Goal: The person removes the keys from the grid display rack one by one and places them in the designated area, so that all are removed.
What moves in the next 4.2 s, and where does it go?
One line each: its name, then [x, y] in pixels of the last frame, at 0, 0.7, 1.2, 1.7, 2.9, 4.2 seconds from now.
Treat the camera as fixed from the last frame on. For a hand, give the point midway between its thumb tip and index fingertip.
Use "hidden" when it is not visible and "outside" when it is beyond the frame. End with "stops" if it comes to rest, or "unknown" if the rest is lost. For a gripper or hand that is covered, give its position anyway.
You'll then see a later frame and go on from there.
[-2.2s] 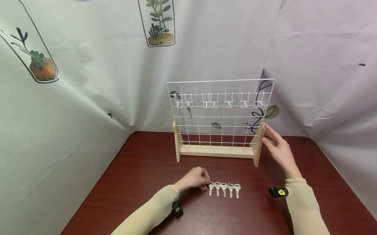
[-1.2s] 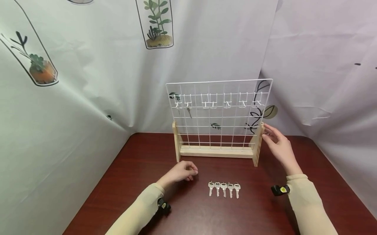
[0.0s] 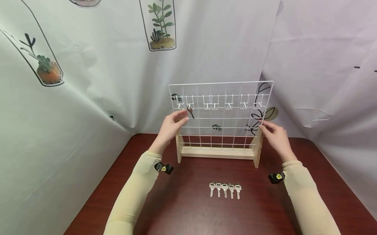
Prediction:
left hand: [185, 115] [189, 111] stops

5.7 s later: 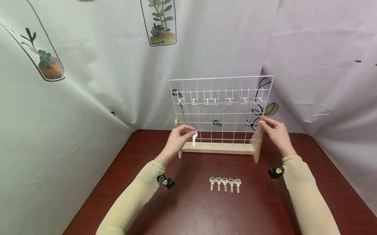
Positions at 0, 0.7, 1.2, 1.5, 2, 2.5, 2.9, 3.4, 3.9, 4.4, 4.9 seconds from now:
silver key with ring: [194, 138] [199, 153] [202, 164] [204, 172] [206, 176] [205, 181] stops
left hand: [192, 132] [196, 148] [199, 159] [202, 167] [203, 173] [204, 176] [204, 177] [204, 178] [206, 181] stops

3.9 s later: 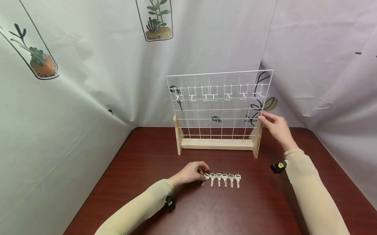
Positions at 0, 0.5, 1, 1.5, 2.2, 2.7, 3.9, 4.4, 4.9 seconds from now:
left hand: [205, 178] [205, 179] [206, 179] [206, 179] [188, 143] [175, 116] [177, 101] stops

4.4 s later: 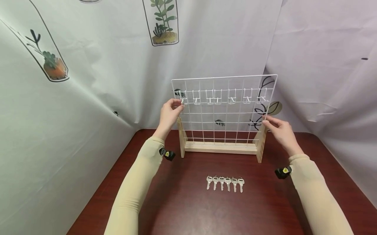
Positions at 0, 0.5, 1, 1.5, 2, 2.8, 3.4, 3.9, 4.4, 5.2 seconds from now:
silver key with ring: [182, 107] [182, 108] [181, 109] [181, 109] [180, 109] [179, 111] [182, 117] [184, 127] [189, 138] [195, 165]
left hand: [180, 104] [179, 102] [180, 102] [180, 102] [179, 103] [176, 103] [179, 110] [182, 121] [185, 135] [193, 163]

